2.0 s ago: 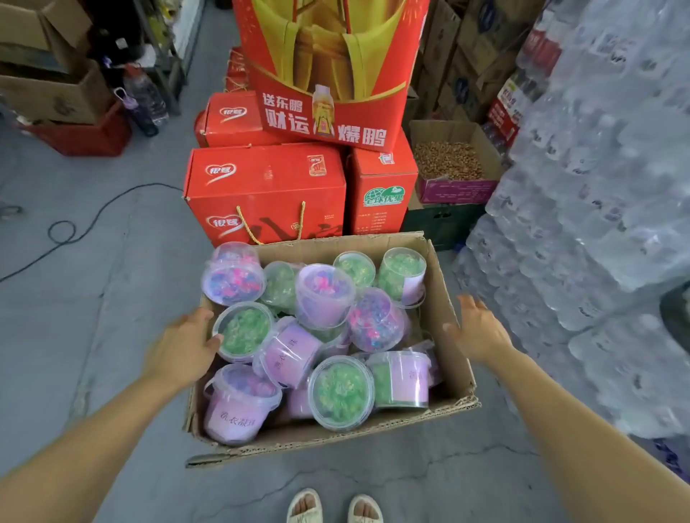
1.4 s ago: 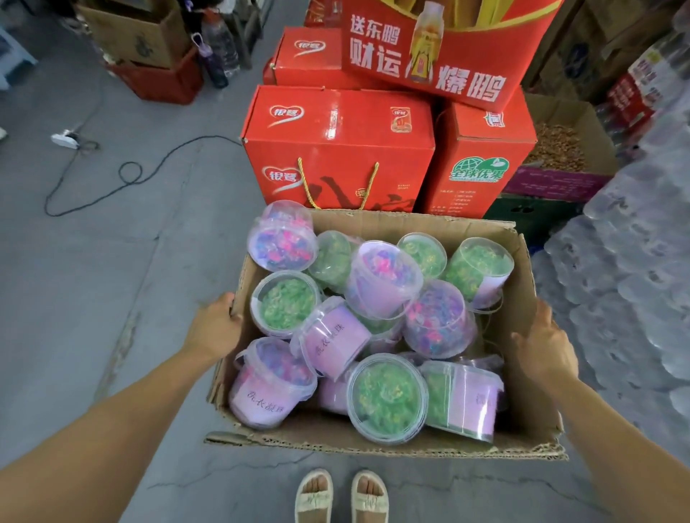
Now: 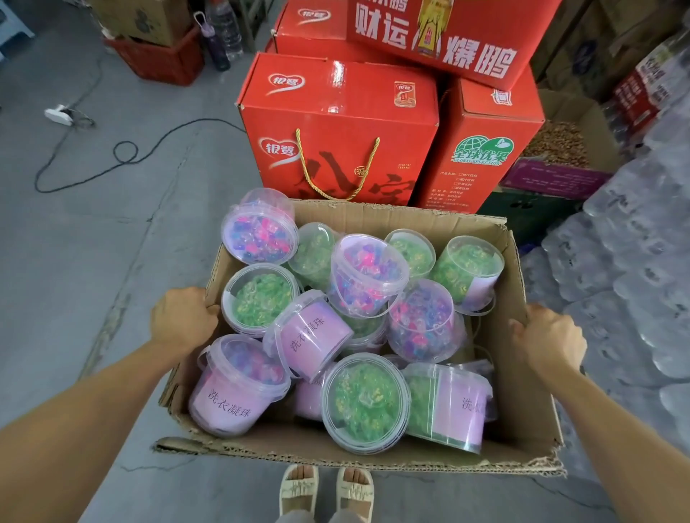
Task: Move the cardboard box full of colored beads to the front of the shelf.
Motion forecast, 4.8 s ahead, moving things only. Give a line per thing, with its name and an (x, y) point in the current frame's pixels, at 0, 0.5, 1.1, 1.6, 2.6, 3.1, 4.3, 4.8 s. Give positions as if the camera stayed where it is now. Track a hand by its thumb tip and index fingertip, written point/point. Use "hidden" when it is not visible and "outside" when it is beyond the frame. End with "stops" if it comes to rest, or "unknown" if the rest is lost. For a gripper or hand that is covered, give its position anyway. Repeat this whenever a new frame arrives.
open cardboard box of bead buckets: (364, 343) (355, 350) (315, 375) (113, 370) outside outside outside outside
clear bucket of pink and blue beads: (310, 335) (300, 351) (236, 377) outside outside outside outside outside
clear bucket of pink and blue beads: (369, 275) (355, 285) (302, 283) (70, 257) outside outside outside outside
clear bucket of pink and blue beads: (260, 228) (240, 243) (138, 252) outside outside outside outside outside
clear bucket of pink and blue beads: (425, 320) (417, 328) (384, 328) (210, 294) (47, 56) outside outside outside
left hand: (211, 306)/(201, 312) (195, 330)/(185, 342) (91, 368)/(82, 381) outside outside outside outside outside
right hand: (517, 320)/(530, 325) (507, 323)/(522, 330) (493, 302)/(501, 302) (333, 243)/(351, 229) (149, 32)/(167, 31) outside outside outside

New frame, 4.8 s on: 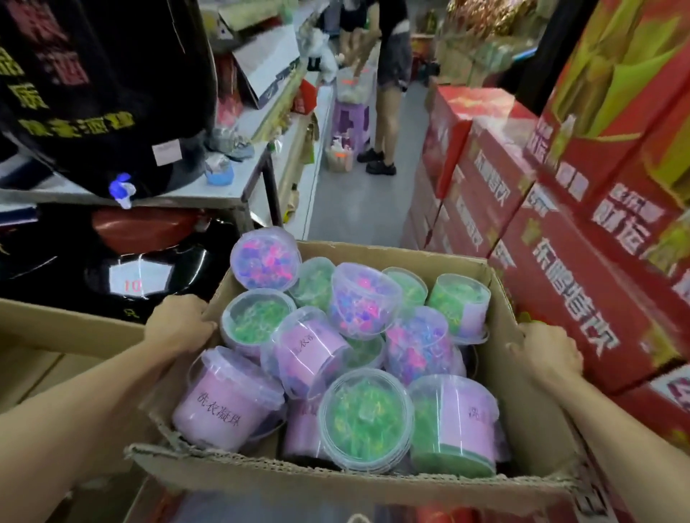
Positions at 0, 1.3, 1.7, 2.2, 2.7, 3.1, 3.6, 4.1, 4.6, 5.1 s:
open cardboard box of bead buckets: (361, 372) (368, 178) (362, 156) (354, 133) (356, 118) (356, 108) (355, 103) (353, 102) (346, 105) (351, 109)
clear bucket of pink and blue beads: (307, 352) (340, 171) (339, 148) (333, 125) (337, 112) (340, 106) (339, 103) (342, 105) (337, 109) (348, 115)
clear bucket of pink and blue beads: (364, 300) (368, 149) (362, 130) (353, 110) (350, 100) (350, 94) (347, 91) (341, 94) (332, 99) (334, 106)
clear bucket of pink and blue beads: (265, 259) (318, 117) (320, 102) (315, 84) (317, 81) (319, 79) (316, 80) (313, 90) (306, 99) (318, 113)
clear bucket of pink and blue beads: (419, 344) (398, 169) (390, 148) (378, 125) (374, 110) (372, 101) (367, 95) (361, 93) (351, 96) (348, 99)
left hand: (208, 325)/(201, 332) (282, 164)/(280, 162) (293, 141)/(286, 141) (291, 120)/(285, 120) (297, 114)/(295, 113) (303, 108)/(303, 106) (307, 105)/(305, 107) (314, 112)/(312, 116) (315, 117)/(314, 120) (339, 127)/(340, 130)
right hand: (510, 341)/(512, 335) (444, 164)/(447, 165) (431, 144)/(433, 145) (413, 119)/(417, 122) (403, 102)/(405, 106) (396, 93)/(400, 98) (387, 86)/(391, 91) (373, 82)/(375, 85) (360, 87)/(362, 88) (347, 89)/(349, 92)

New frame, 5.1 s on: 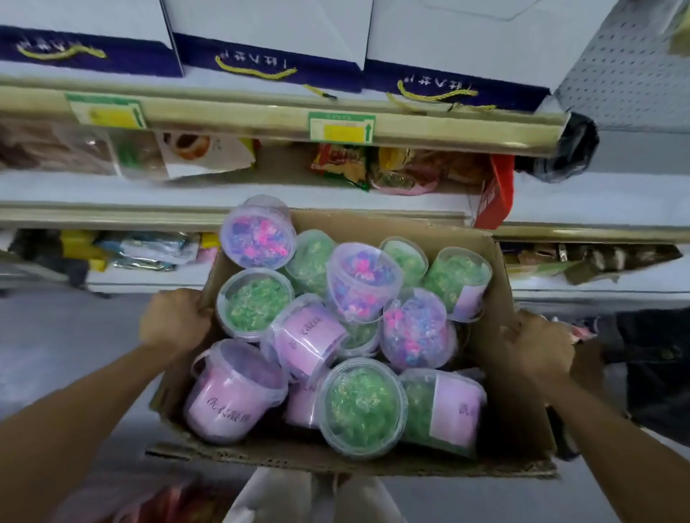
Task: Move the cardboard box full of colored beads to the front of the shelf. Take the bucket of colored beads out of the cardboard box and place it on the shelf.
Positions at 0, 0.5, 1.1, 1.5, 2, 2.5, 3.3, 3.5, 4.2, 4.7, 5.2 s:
open cardboard box of bead buckets: (356, 345) (322, 365) (326, 364) (330, 354) stops
clear bucket of pink and blue beads: (307, 338) (281, 367) (298, 367) (307, 358) (308, 357) (308, 359) (308, 357) (309, 356) (315, 358) (333, 351) (325, 353)
clear bucket of pink and blue beads: (363, 281) (322, 314) (324, 330) (329, 326) (330, 328) (330, 330) (328, 332) (329, 332) (337, 324) (363, 332) (359, 330)
clear bucket of pink and blue beads: (259, 234) (233, 284) (258, 311) (269, 307) (273, 306) (271, 307) (277, 314) stops
clear bucket of pink and blue beads: (417, 330) (372, 347) (359, 351) (360, 344) (358, 345) (359, 346) (358, 352) stops
left hand: (203, 309)/(196, 313) (191, 356)/(184, 364) (240, 364)/(234, 371) (255, 355)/(250, 364) (262, 351)/(255, 359) (258, 355)/(255, 359) (302, 371)/(290, 357) (305, 360)/(292, 347) (309, 357)/(304, 349) (329, 365)/(328, 353) (325, 350)/(323, 347)
right hand: (510, 323)/(517, 333) (438, 336)/(456, 339) (401, 341)/(410, 343) (394, 337)/(403, 339) (391, 340)/(400, 346) (397, 341)/(403, 341) (346, 343)/(355, 326) (336, 333)/(349, 324) (345, 326)/(349, 329) (374, 338)/(374, 339) (363, 335)/(373, 328)

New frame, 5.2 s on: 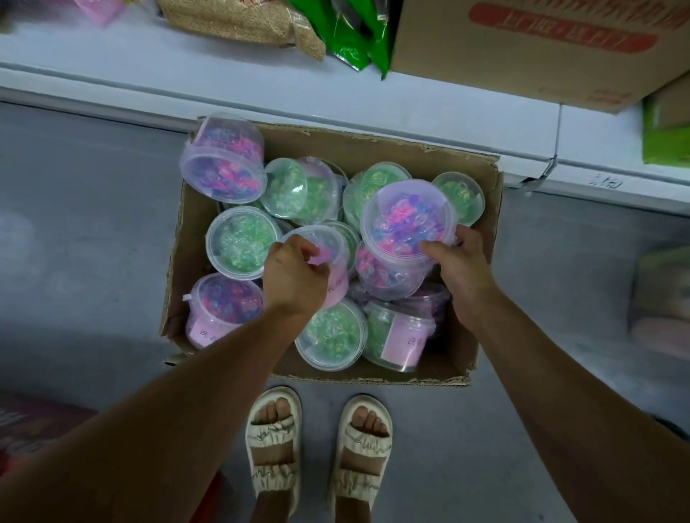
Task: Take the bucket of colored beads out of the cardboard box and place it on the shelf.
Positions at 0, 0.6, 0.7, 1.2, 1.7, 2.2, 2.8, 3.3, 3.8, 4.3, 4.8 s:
clear bucket of pink and blue beads: (319, 264) (322, 262) (322, 261) (320, 251) (173, 51) hidden hidden hidden hidden hidden hidden
clear bucket of pink and blue beads: (408, 226) (404, 220) (404, 220) (410, 222) outside hidden hidden hidden hidden hidden hidden
left hand: (319, 257)/(316, 250) (312, 256)/(302, 272) (310, 259)/(305, 265) (306, 250)/(300, 264) outside/(122, 104) unknown
right hand: (416, 240)/(439, 228) (416, 233)/(429, 219) stops

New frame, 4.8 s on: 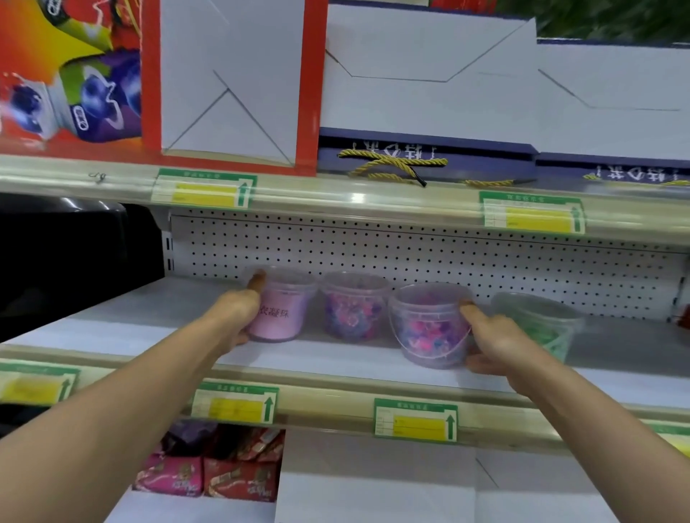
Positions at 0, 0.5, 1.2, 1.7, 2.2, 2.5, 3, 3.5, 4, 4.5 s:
left hand: (262, 269)/(267, 299) (266, 310)/(260, 279) (372, 410)/(376, 361) outside outside outside outside outside outside outside
right hand: (457, 297)/(453, 339) (467, 354)/(458, 324) (489, 425)/(484, 372) outside outside outside outside outside outside outside

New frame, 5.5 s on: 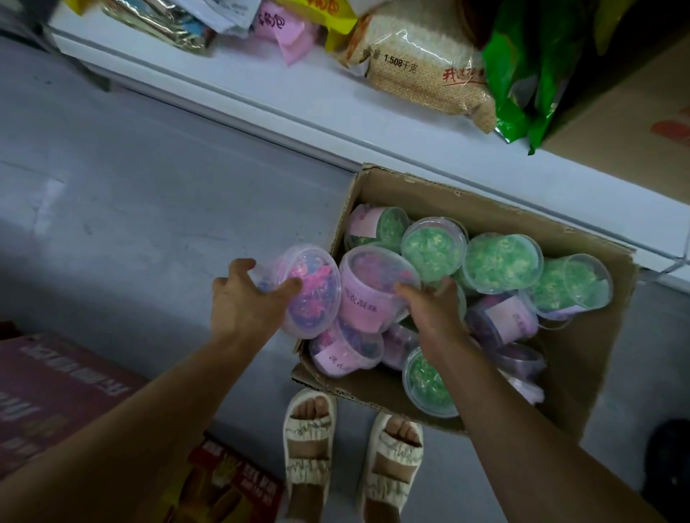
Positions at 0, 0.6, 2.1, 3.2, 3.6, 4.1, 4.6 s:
right hand: (394, 282)/(427, 274) (412, 285)/(423, 284) unknown

